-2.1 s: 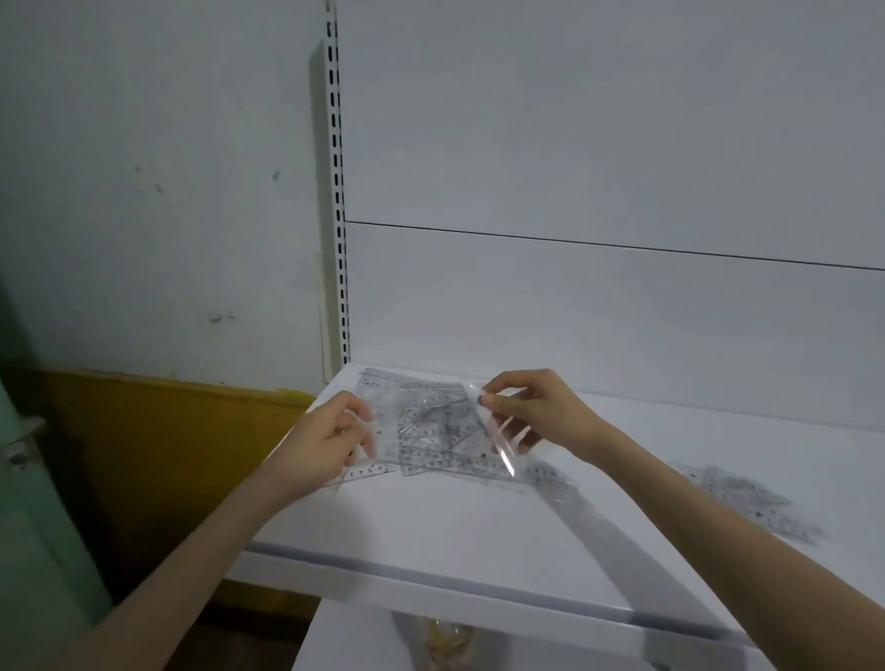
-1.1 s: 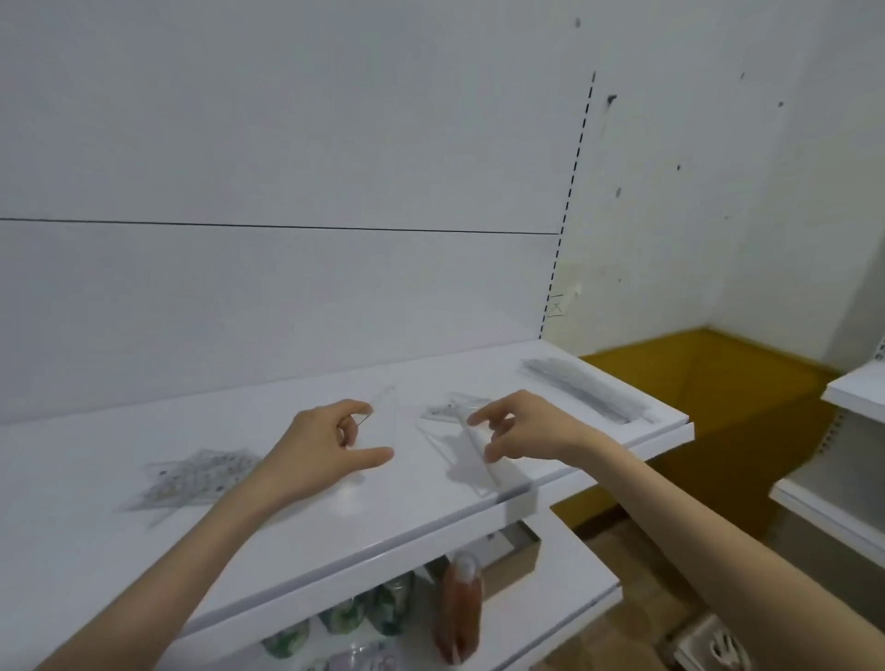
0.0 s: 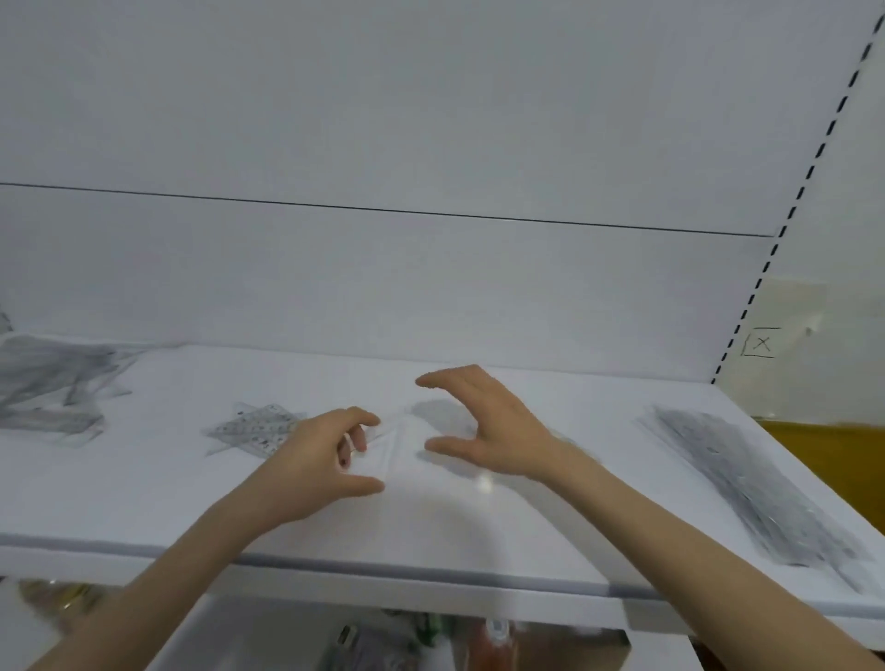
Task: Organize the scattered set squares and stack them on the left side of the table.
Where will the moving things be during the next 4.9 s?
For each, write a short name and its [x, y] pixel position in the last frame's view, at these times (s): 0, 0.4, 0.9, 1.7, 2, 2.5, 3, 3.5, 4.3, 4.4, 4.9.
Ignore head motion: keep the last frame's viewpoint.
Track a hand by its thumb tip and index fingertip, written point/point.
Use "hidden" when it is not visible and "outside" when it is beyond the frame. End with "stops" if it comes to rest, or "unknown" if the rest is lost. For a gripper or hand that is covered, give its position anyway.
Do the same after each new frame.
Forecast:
clear plastic set square: [373, 445] [287, 452] [255, 431] hidden hidden hidden hidden hidden hidden hidden hidden
clear plastic set square: hidden hidden hidden hidden outside outside outside outside [440, 435] [514, 452] [556, 444]
clear straight ruler: hidden hidden hidden hidden hidden [25, 377] outside [42, 344] [611, 470] [707, 498] [725, 468]
left hand: [387, 482]/[385, 423] [273, 490]/[280, 427] [24, 527]/[27, 491] outside outside outside outside outside [430, 447]/[443, 410] [498, 467]/[513, 429] [532, 461]/[540, 427]
right hand: [425, 438]/[421, 381] [329, 438]/[317, 436] [302, 441]/[297, 451] outside outside/[7, 370] outside/[7, 360] outside [14, 313]/[21, 311] [614, 520]/[626, 487] [735, 551]/[746, 515] [774, 482]/[767, 497]

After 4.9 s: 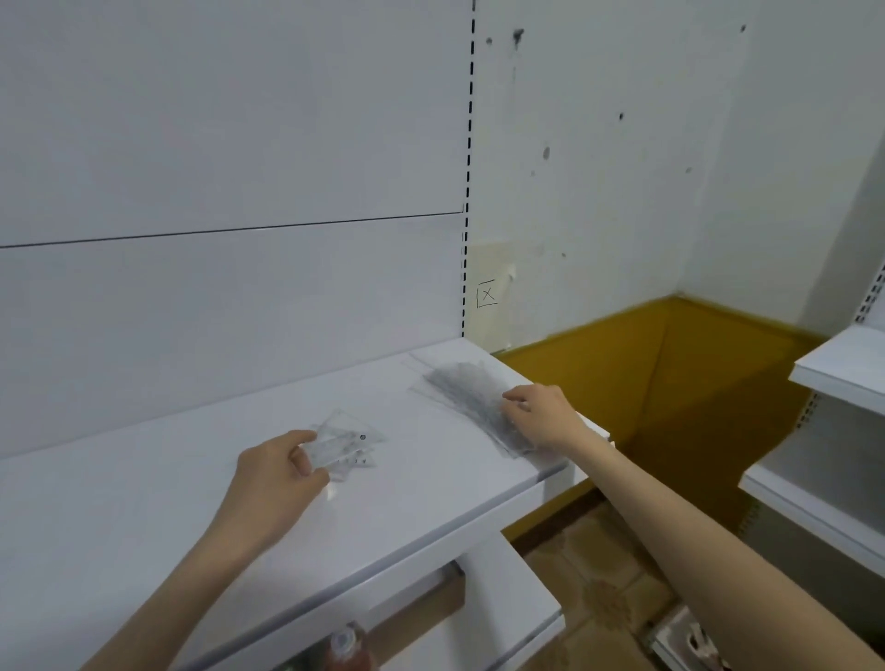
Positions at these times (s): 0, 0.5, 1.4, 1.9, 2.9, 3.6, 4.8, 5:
clear plastic set square: [336, 443] [353, 433] [320, 440] hidden hidden hidden hidden hidden
clear ruler with bold numbers: hidden hidden hidden outside outside outside outside [121, 519]
left hand: [317, 469]/[318, 433] [331, 463]/[335, 423] outside outside outside outside outside [55, 546]/[73, 500]
right hand: [505, 398]/[507, 410] [490, 373]/[483, 359] [317, 440]/[311, 410] outside outside outside outside [202, 547]/[175, 523]

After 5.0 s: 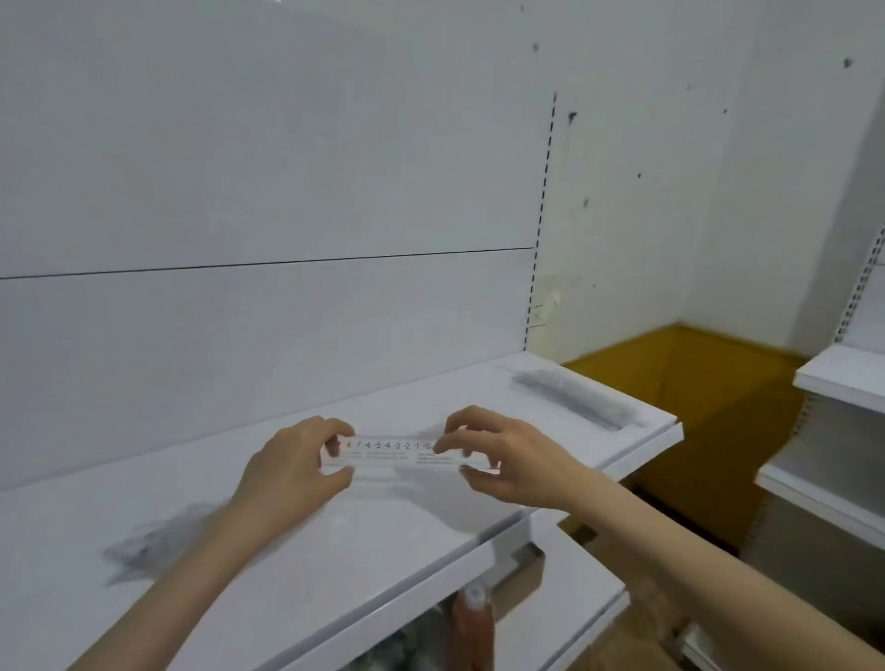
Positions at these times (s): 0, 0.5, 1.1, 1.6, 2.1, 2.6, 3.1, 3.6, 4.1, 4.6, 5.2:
clear ruler with bold numbers: [394, 451] [569, 397] hidden hidden hidden hidden hidden hidden hidden [581, 415] [581, 415]
clear set square with bold numbers: hidden hidden hidden hidden hidden outside outside outside [299, 491] [466, 425] [472, 419]
clear plastic set square: hidden hidden hidden hidden hidden outside outside outside [40, 586] [285, 486] [332, 479]
left hand: [354, 468]/[364, 436] [418, 434]/[421, 413] [315, 445]/[312, 428] outside outside outside outside outside [46, 577]/[68, 610] [295, 500]/[280, 457] [311, 500]/[311, 444]
right hand: [458, 468]/[435, 452] [576, 413]/[566, 404] [467, 420]/[457, 401] outside outside outside outside outside [362, 508]/[344, 484] [499, 428]/[495, 436] [353, 475]/[340, 437]

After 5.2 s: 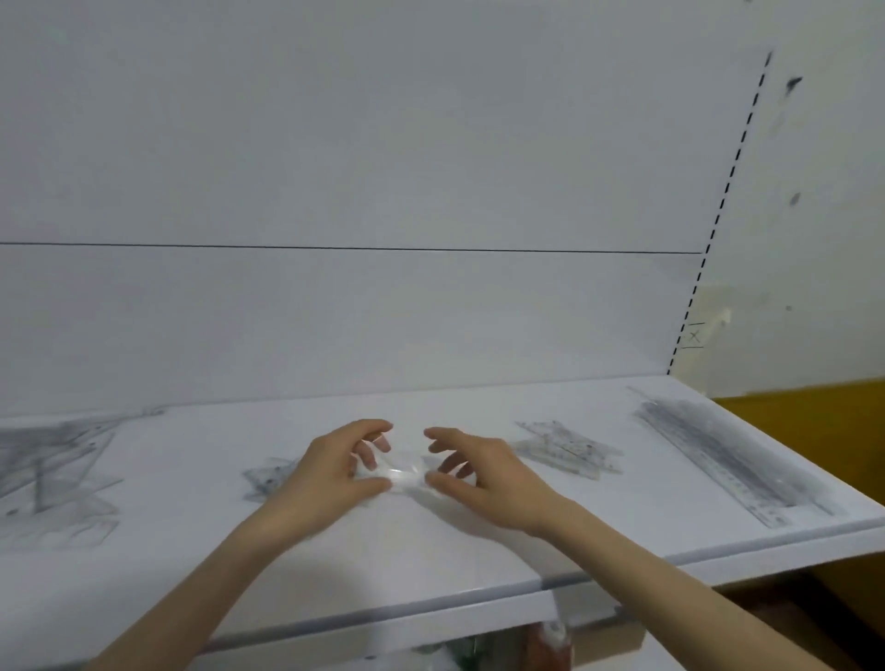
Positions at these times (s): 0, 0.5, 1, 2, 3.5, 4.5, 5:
clear plastic set square: [404, 470] [319, 457] [293, 461] [235, 470] hidden hidden hidden
clear straight ruler: hidden hidden hidden outside [682, 458] [727, 448] hidden
clear plastic set square: hidden hidden hidden outside [513, 447] [574, 443] [557, 434]
left hand: [386, 483]/[395, 430] [127, 522]/[123, 476] outside outside [505, 448]/[511, 440] [577, 460]/[563, 433] [415, 461]/[425, 438]
right hand: [427, 471]/[423, 429] [350, 437]/[339, 426] [129, 444]/[123, 427] outside/[12, 450] [698, 503]/[696, 467] [598, 466]/[592, 404] [585, 448]/[579, 448]

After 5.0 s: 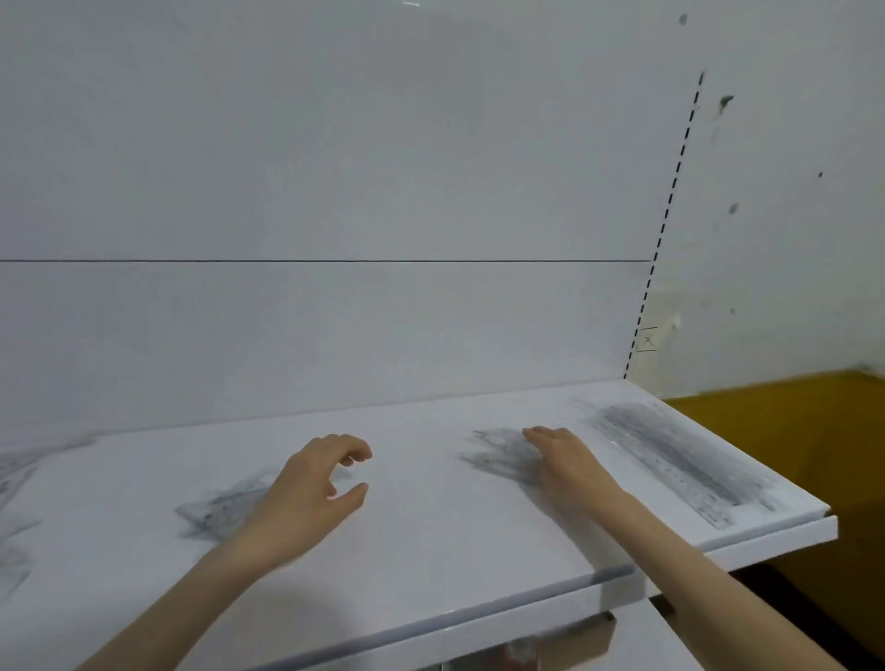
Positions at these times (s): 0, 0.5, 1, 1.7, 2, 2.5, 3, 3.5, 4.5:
clear straight ruler: hidden hidden hidden outside outside outside outside outside [574, 431]
clear plastic set square: hidden hidden hidden hidden hidden outside outside outside [421, 427]
left hand: [365, 483]/[374, 459] [274, 509]/[285, 490] outside outside outside outside outside outside [401, 409]/[400, 407]
right hand: [541, 459]/[537, 458] [448, 443]/[451, 406] [113, 540]/[99, 473] outside outside outside outside outside [569, 443]/[587, 437]

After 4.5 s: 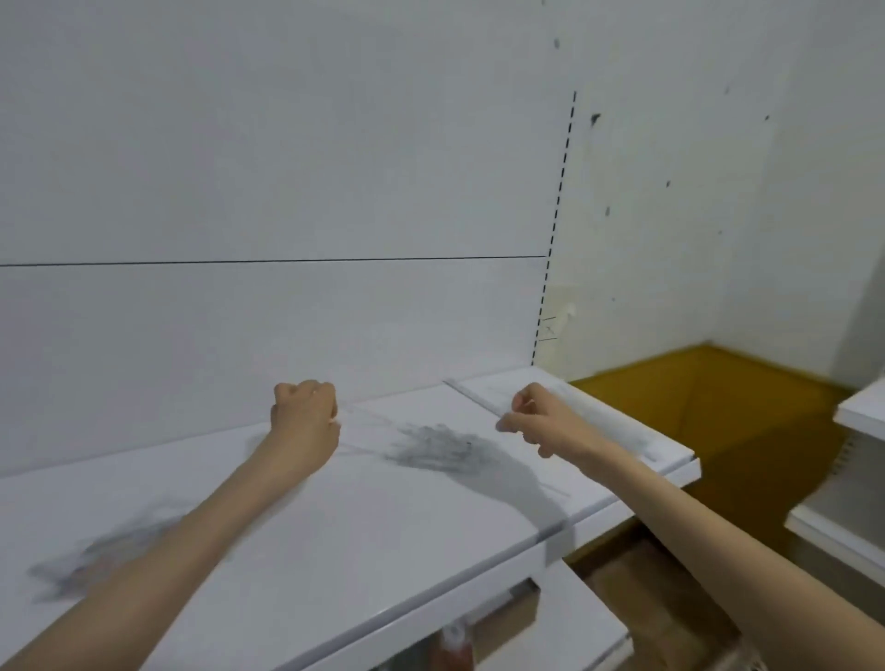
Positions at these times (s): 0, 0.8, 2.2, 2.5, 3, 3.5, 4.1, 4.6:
clear straight ruler: [501, 412] [610, 416] hidden hidden hidden hidden hidden hidden
clear plastic set square: [353, 429] [476, 432] [132, 558] hidden hidden hidden hidden hidden
clear straight ruler: hidden hidden outside outside outside outside [20, 449] [486, 391]
clear plastic set square: hidden hidden hidden hidden outside outside outside [389, 412]
left hand: [330, 412]/[329, 411] [483, 448]/[463, 407] outside outside outside outside outside [414, 431]/[385, 394]
right hand: [497, 424]/[513, 416] [534, 419]/[523, 387] [183, 551]/[104, 540] outside outside outside [95, 477]/[68, 435] [514, 416]/[504, 389]

